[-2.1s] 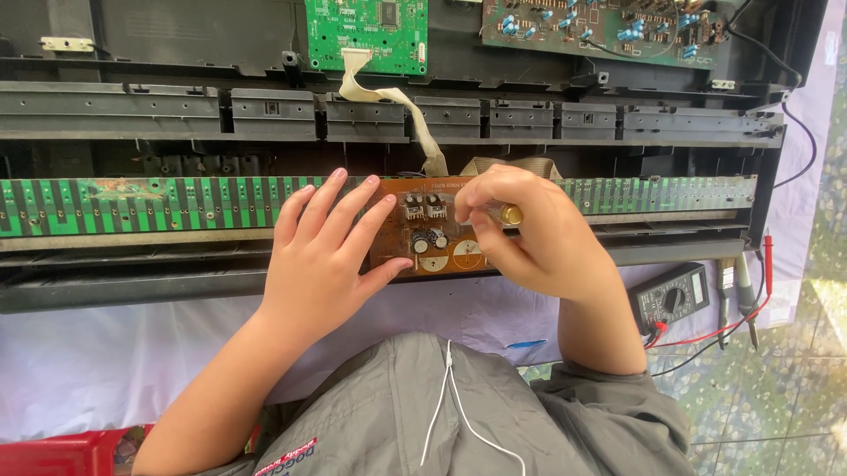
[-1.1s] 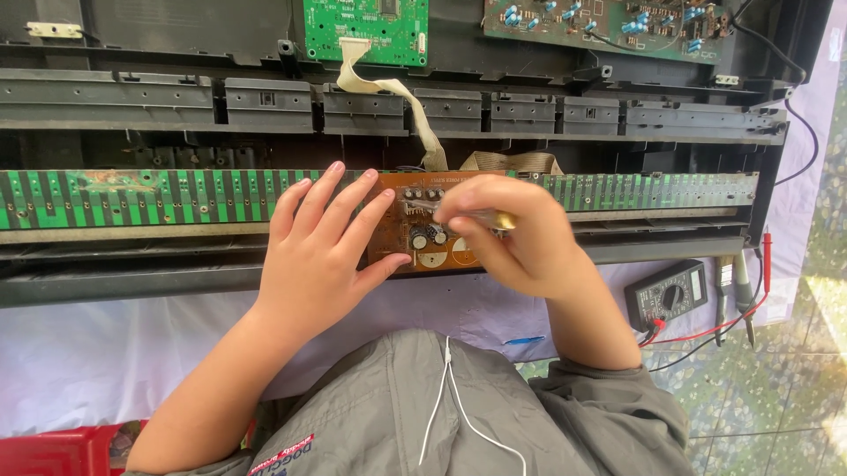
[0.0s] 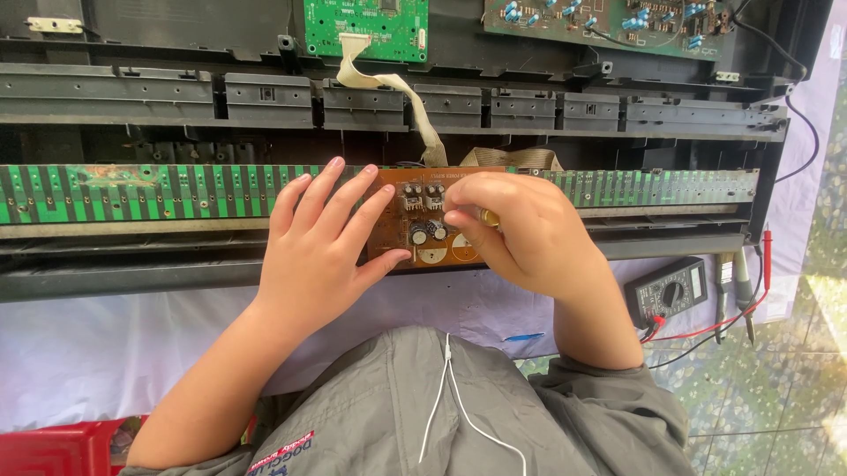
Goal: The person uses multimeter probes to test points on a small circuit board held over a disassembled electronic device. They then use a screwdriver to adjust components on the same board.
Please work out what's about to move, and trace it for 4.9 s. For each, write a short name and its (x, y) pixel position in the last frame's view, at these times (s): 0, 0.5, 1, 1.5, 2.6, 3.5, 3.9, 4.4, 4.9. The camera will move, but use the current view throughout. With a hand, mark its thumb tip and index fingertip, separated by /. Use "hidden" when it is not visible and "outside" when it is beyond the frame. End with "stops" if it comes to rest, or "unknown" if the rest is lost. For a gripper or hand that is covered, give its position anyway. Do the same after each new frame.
clear-handled tester screwdriver with brass cap: (474, 213) (472, 195) (497, 191) (515, 236) (485, 234) (495, 235) stops
right hand: (457, 214)/(458, 198) (467, 197)/(468, 182) (498, 192)/(497, 174) (539, 244)/(542, 230) (504, 245)/(500, 248) (523, 251)/(528, 250) (533, 250)/(543, 248) (523, 242)/(524, 243) (518, 244)/(519, 248)

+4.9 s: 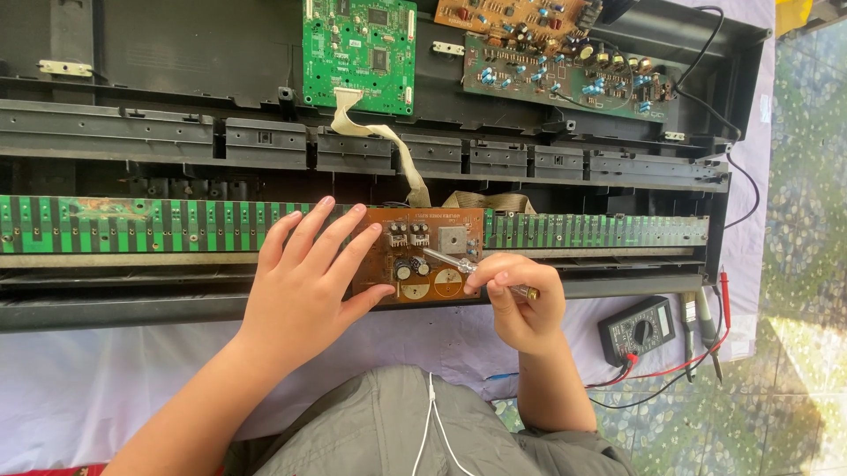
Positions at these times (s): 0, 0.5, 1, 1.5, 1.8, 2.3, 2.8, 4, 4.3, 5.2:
clear-handled tester screwdriver with brass cap: (482, 272) (504, 273) (497, 274) (480, 271) (483, 276) (511, 272) (508, 286) (540, 257) (539, 251) (533, 280)
right hand: (498, 281)/(499, 284) (534, 286)/(543, 286) (522, 281)/(528, 282) (502, 280)/(506, 279) (500, 283)/(505, 282) (541, 280)/(551, 280) (520, 297)/(531, 288) (574, 265)/(585, 258) (583, 253)/(586, 239) (559, 304)/(563, 293)

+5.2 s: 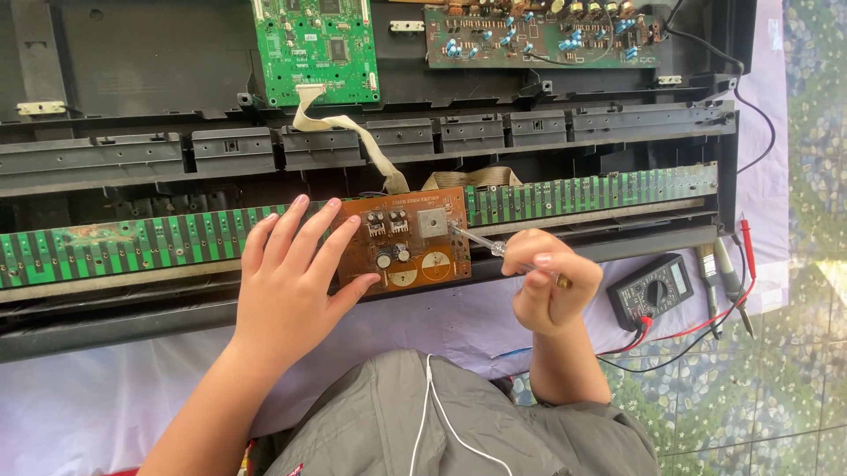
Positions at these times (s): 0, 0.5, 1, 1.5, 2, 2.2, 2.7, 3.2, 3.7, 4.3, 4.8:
clear-handled tester screwdriver with brass cap: (510, 254) (466, 276) (470, 276) (518, 252) (519, 246) (522, 246) (522, 245) (524, 243) (507, 250) (491, 271) (478, 266)
right hand: (539, 276)/(541, 264) (459, 305)/(466, 325) (465, 310)/(480, 322) (553, 270)/(554, 263) (556, 257)/(558, 249) (558, 254)/(562, 247) (556, 247)/(561, 243) (554, 241)/(558, 236) (533, 257)/(531, 248) (506, 291)/(503, 297) (493, 284)/(489, 296)

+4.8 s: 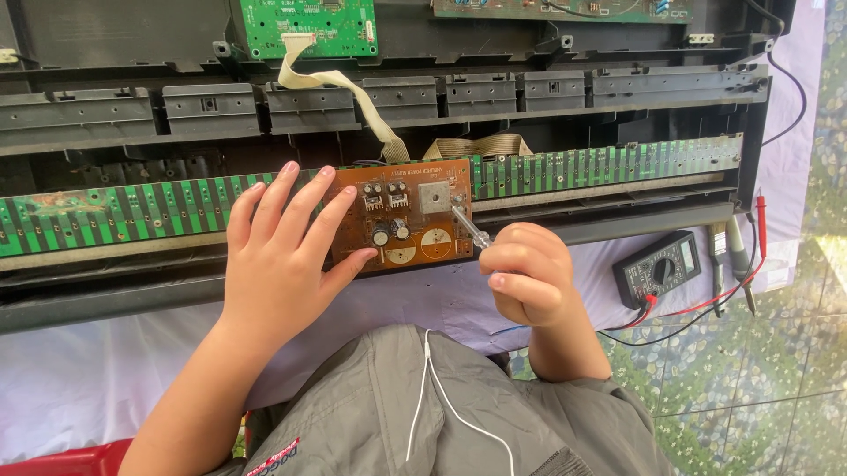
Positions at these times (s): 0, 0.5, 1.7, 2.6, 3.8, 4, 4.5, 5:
clear-handled tester screwdriver with brass cap: (487, 246) (501, 249) (500, 256) (512, 265) (532, 250) (522, 261) (514, 283) (496, 265)
right hand: (502, 266)/(498, 280) (518, 277)/(521, 278) (514, 285)/(514, 285) (523, 295)/(520, 276) (574, 248)/(562, 243) (551, 271)/(544, 258) (530, 312)/(526, 294) (532, 288)/(524, 270)

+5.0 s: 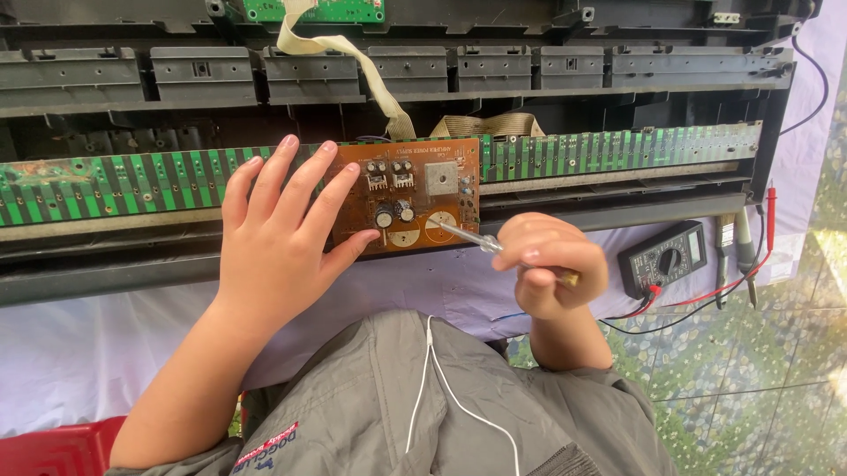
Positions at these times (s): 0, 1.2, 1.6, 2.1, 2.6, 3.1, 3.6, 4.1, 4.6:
clear-handled tester screwdriver with brass cap: (504, 250) (453, 268) (456, 244) (462, 248) (447, 272) (462, 275) (472, 242) (485, 214) (473, 184)
left hand: (376, 221)/(351, 169) (342, 204)/(353, 173) (343, 206)/(351, 172) (344, 206)/(353, 173) stops
right hand: (542, 276)/(534, 257) (474, 298)/(466, 282) (503, 262)/(495, 230) (501, 274)/(491, 247) (467, 330)/(472, 311) (473, 318)/(484, 315) (509, 272)/(502, 255) (536, 213)/(532, 197) (531, 163)/(522, 149)

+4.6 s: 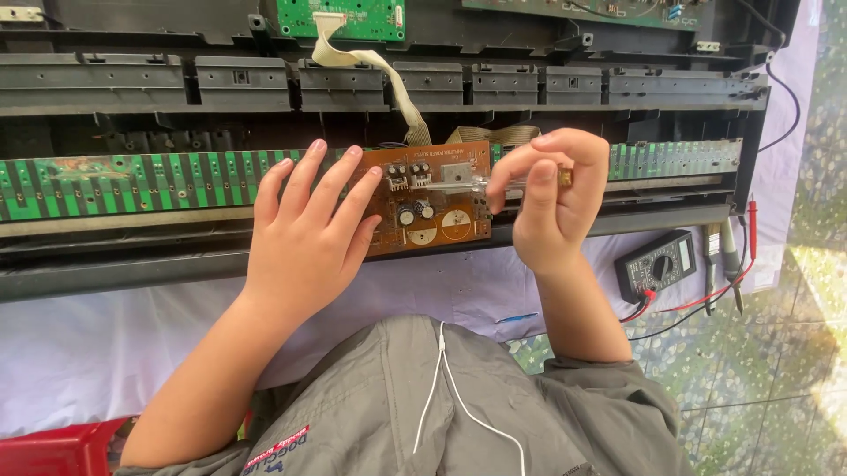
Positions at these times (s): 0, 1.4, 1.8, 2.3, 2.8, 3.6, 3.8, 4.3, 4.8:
clear-handled tester screwdriver with brass cap: (495, 184) (416, 202) (451, 201) (464, 203) (457, 200) (460, 174) (463, 172) (478, 177) (457, 179)
right hand: (548, 165)/(540, 153) (425, 223)/(415, 221) (476, 215)/(462, 209) (485, 204)/(470, 201) (470, 203)/(459, 207) (480, 168)/(463, 168) (468, 162)/(458, 153) (490, 166)/(479, 164) (464, 175)/(453, 175)

